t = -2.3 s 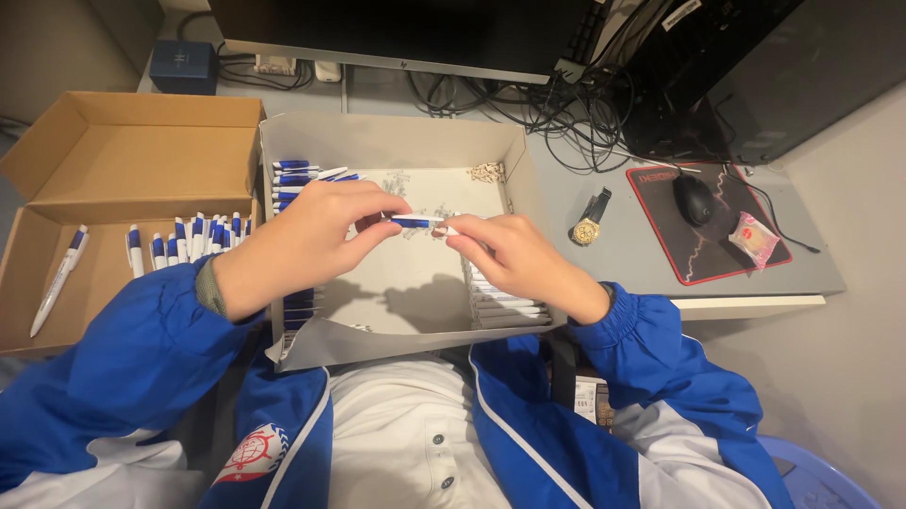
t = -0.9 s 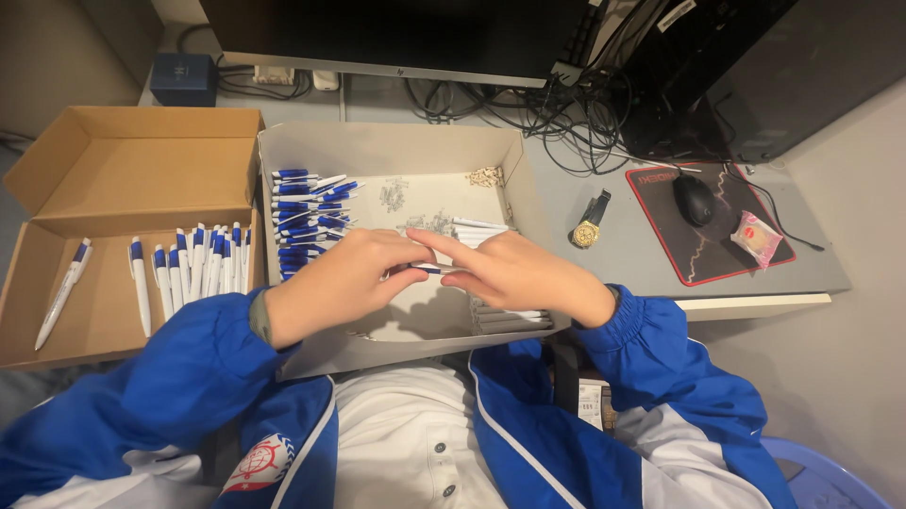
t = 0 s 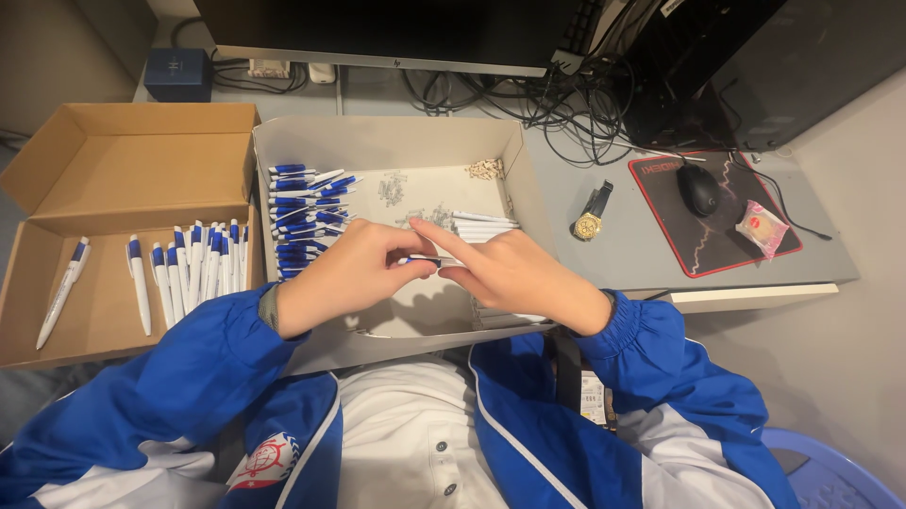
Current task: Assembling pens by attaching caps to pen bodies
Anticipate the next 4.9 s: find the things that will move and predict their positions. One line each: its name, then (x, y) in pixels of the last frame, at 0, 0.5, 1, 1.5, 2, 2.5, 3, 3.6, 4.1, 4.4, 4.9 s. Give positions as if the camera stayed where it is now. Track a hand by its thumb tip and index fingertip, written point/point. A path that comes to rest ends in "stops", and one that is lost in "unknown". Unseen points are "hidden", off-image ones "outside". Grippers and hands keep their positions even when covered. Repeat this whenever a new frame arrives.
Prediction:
blue and white pen cap: (418, 259) (415, 254) (418, 263) (385, 258) (370, 263) (387, 269) (389, 266) (396, 270) (399, 274) stops
white pen barrel: (450, 262) (448, 256) (451, 265) (446, 268) (428, 274) (445, 281) (444, 275) (450, 278) stops
left hand: (429, 268)/(432, 270) (426, 261)/(427, 260) (433, 272)/(437, 271) (401, 259)/(416, 258) (377, 266)/(388, 263) (395, 270)/(409, 270) (394, 269)/(408, 266) (403, 272)/(415, 270) (390, 280)/(417, 263) (395, 284)/(416, 268) (397, 289)/(416, 273)
right hand: (450, 270)/(417, 220) (451, 266)/(419, 218) (453, 273)/(417, 226) (470, 278)/(449, 243) (488, 289)/(476, 275) (495, 299)/(482, 286) (491, 286)/(481, 273) (490, 289)/(481, 288) (496, 282)/(490, 289) (494, 280)/(489, 291) (489, 275)/(504, 300)

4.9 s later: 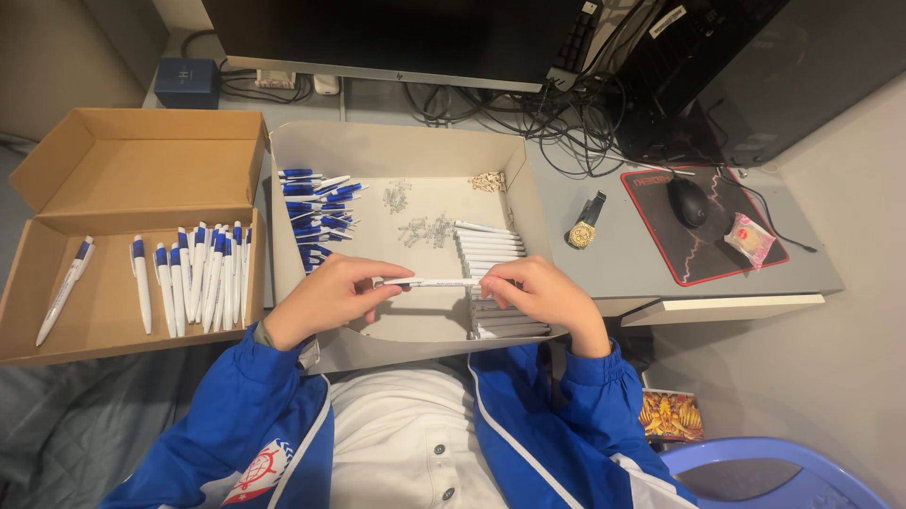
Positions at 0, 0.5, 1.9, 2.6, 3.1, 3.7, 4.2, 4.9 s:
blue and white pen cap: (396, 283) (393, 280) (395, 285) (393, 282) (394, 285) (394, 288) (395, 286) (396, 301)
left hand: (392, 290)/(412, 275) (389, 290)/(408, 276) (393, 293)/(410, 281) (392, 287)/(411, 279) (393, 292)/(409, 282) (397, 298)/(409, 286) (395, 295)/(409, 287) (400, 312)/(412, 298)
right hand: (483, 278)/(498, 303) (486, 288)/(478, 284) (477, 281)/(502, 308) (484, 290)/(478, 281) (483, 287)/(479, 284) (482, 280)/(482, 294) (480, 289)/(486, 298) (481, 294)/(505, 319)

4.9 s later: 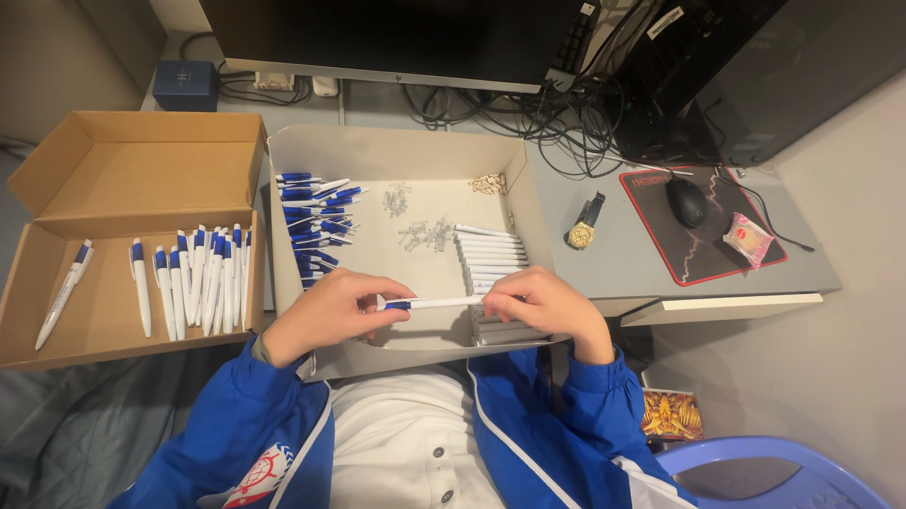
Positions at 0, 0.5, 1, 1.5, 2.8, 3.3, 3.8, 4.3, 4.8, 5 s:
left hand: (401, 315)/(413, 301) (397, 293)/(411, 300) (397, 299)/(410, 297) (397, 304)/(411, 295) (399, 299)/(413, 293) (397, 302)/(410, 296) (399, 307)/(411, 300) (399, 300)/(408, 303) (397, 305)/(409, 302) (403, 309)/(412, 299)
right hand: (482, 296)/(506, 322) (484, 297)/(480, 297) (481, 295)/(488, 310) (477, 293)/(503, 318) (478, 295)/(489, 313) (478, 295)/(496, 318) (481, 289)/(493, 318) (479, 295)/(486, 308) (475, 295)/(504, 319) (477, 289)/(505, 320)

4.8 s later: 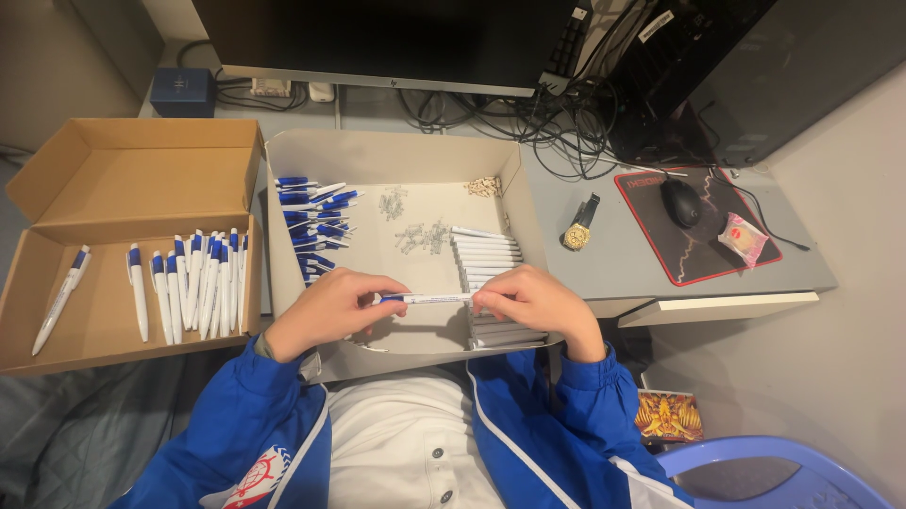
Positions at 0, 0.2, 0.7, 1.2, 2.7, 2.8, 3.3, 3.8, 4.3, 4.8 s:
blue and white pen cap: (392, 298) (393, 301) (392, 297) (390, 298) (390, 299) (390, 297) (391, 298) (354, 261) (208, 183) (195, 201)
white pen barrel: (443, 298) (442, 299) (446, 293) (444, 297) (444, 298) (444, 297) (445, 296) (391, 287) (221, 234) (194, 246)
left hand: (394, 307)/(405, 303) (399, 310)/(409, 300) (394, 299)/(407, 302) (393, 307)/(406, 302) (394, 306)/(408, 301) (395, 305)/(408, 301) (396, 309)/(408, 299) (370, 278)/(372, 265) (216, 202)/(218, 167) (199, 207)/(200, 193)
right hand: (472, 295)/(500, 319) (473, 289)/(502, 320) (476, 298)/(471, 292) (474, 297)/(474, 309) (475, 299)/(494, 315) (475, 299)/(496, 315) (474, 295)/(488, 313) (477, 298)/(474, 303) stops

